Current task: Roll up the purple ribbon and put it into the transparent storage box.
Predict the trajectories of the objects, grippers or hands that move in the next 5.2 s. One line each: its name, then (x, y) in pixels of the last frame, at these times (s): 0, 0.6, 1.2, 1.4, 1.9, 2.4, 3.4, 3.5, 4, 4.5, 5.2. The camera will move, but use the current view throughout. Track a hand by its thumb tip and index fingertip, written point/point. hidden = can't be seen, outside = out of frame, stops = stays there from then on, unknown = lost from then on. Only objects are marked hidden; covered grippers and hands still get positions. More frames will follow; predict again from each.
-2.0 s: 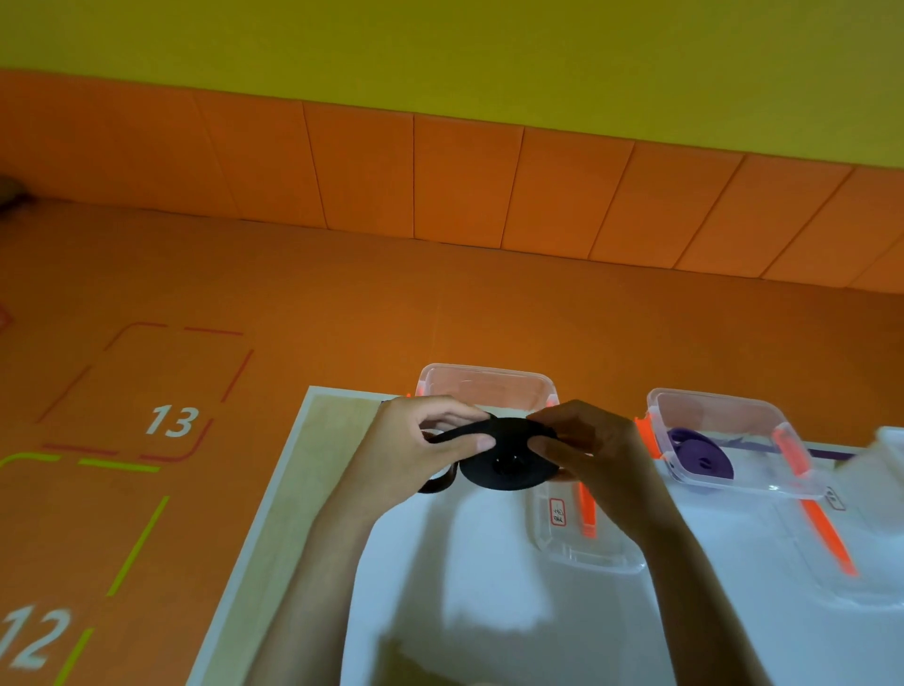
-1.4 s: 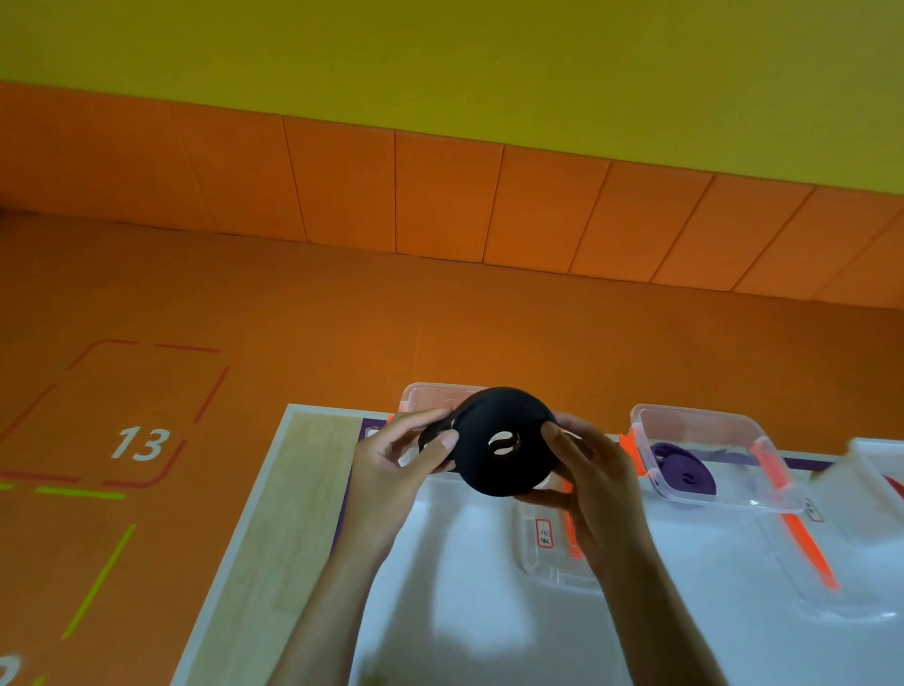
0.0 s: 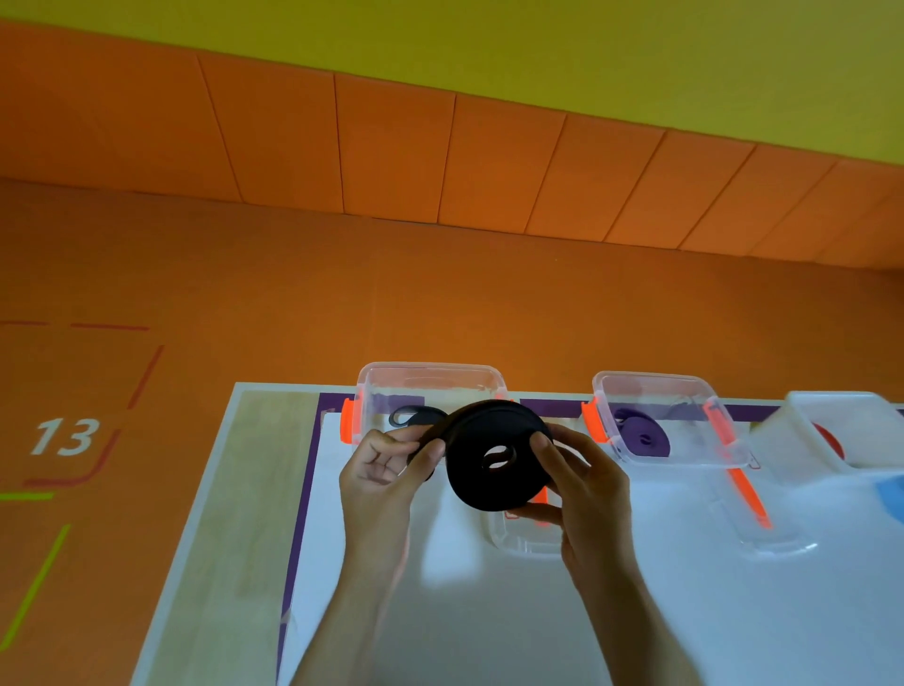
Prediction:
rolled black ribbon: (496, 455) (476, 474) (438, 504) (431, 517) (450, 534) (442, 506) (435, 421) (433, 421) (432, 426) stops
left hand: (440, 442)/(416, 450) (440, 461)/(403, 459) (396, 477)/(353, 471) (396, 483)/(353, 469) (441, 470)/(410, 449) (434, 457)/(418, 443) (418, 415)/(407, 402) (413, 417)/(403, 405) (408, 413)/(399, 406) (434, 414)/(427, 400) (425, 482)/(434, 459)
right hand: (538, 445)/(539, 430) (523, 440)/(518, 419) (468, 443)/(456, 421) (461, 454)/(462, 449) (469, 459)/(475, 454) (456, 477)/(454, 447) (453, 416)/(453, 405) (450, 416)/(448, 407) (445, 422)/(440, 412) (494, 402)/(485, 394) (538, 476)/(549, 470)

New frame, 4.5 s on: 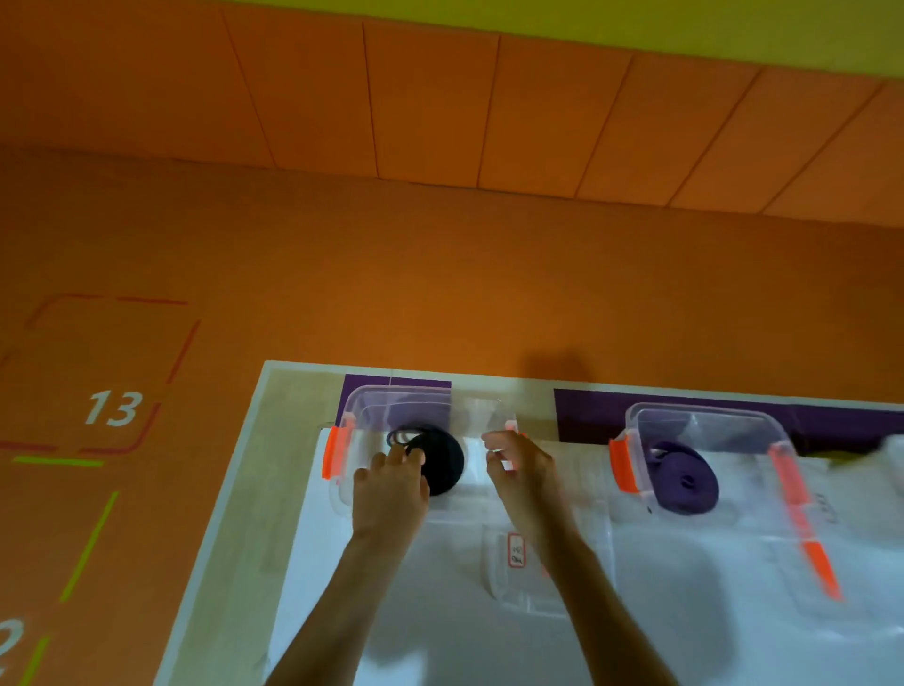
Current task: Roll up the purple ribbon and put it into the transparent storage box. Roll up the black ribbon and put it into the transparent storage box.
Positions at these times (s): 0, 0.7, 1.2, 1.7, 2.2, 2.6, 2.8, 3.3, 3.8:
clear lid with orange handle: (551, 545) (546, 533) (565, 616) (562, 547) (433, 444) (429, 445) (428, 445) (425, 449) (420, 451)
left hand: (424, 459)/(420, 438) (406, 543)/(420, 513) (403, 561)/(411, 525) (384, 548)/(402, 511) (351, 461)/(335, 445) (351, 459)/(316, 458) (352, 460)/(335, 450) (345, 467)/(334, 462) (489, 521)/(498, 501)
right hand: (495, 453)/(483, 444) (551, 522)/(565, 514) (568, 632)/(588, 618) (561, 574)/(585, 543) (443, 464)/(431, 435) (487, 451)/(525, 433) (501, 452)/(517, 437) (505, 466)/(512, 425) (654, 548)/(643, 529)

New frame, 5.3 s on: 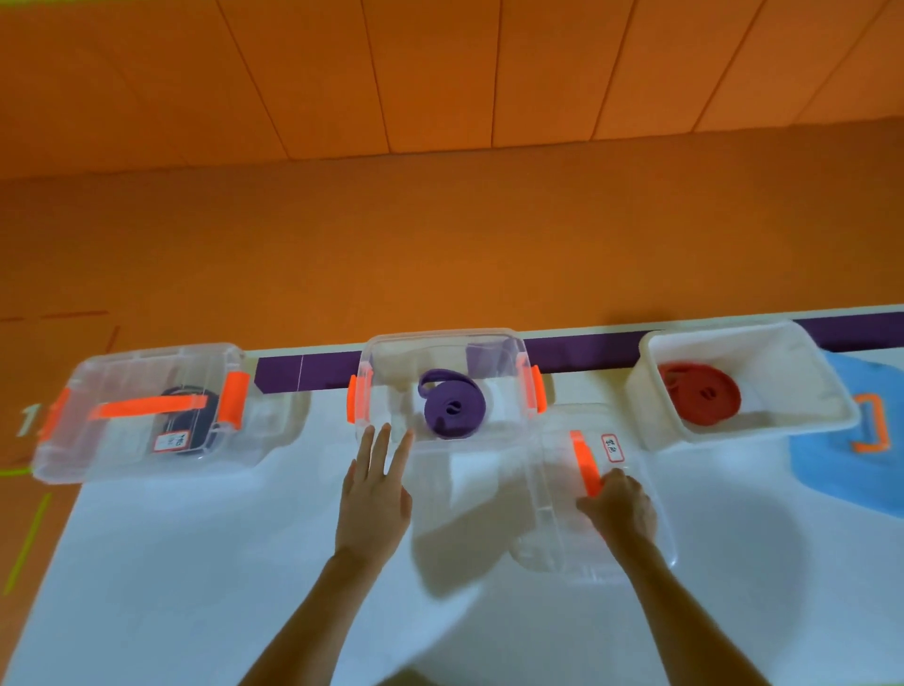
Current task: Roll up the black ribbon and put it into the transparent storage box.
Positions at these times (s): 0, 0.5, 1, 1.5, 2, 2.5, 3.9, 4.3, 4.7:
clear lid with orange handle: (593, 488) (633, 532) (549, 434) (451, 383) (448, 384) (444, 388) stops
blue lid with orange handle: (862, 431) (862, 431) (862, 431) (862, 431) (862, 431) (862, 431) (862, 431) (876, 429) (888, 421)
left hand: (399, 492)/(406, 432) (402, 499)/(406, 439) (404, 478)/(392, 431) (376, 433)/(357, 398) (369, 409)/(340, 399) (367, 416)/(361, 416) (678, 471)/(682, 430) (722, 451)/(706, 414) (707, 432)/(696, 427)
right hand: (579, 505)/(601, 493) (626, 558)/(641, 536) (561, 456)/(567, 430) (469, 398)/(458, 376) (509, 382)/(553, 367) (522, 382)/(527, 358) (866, 483)/(867, 464) (889, 447)/(882, 448) outside/(892, 439)

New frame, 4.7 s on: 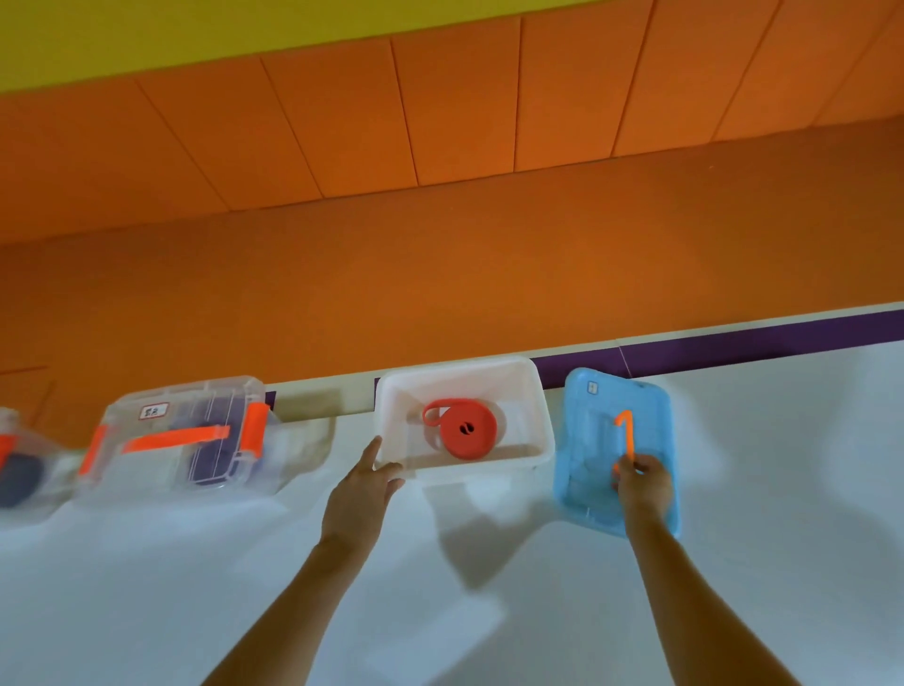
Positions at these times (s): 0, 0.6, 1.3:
blue lid with orange handle: (619, 450) (485, 394) (469, 412)
left hand: (397, 473)/(403, 468) (357, 440)/(342, 420) (382, 447)/(370, 430)
right hand: (624, 465)/(617, 469) (505, 389)/(498, 393) (540, 420)/(549, 396)

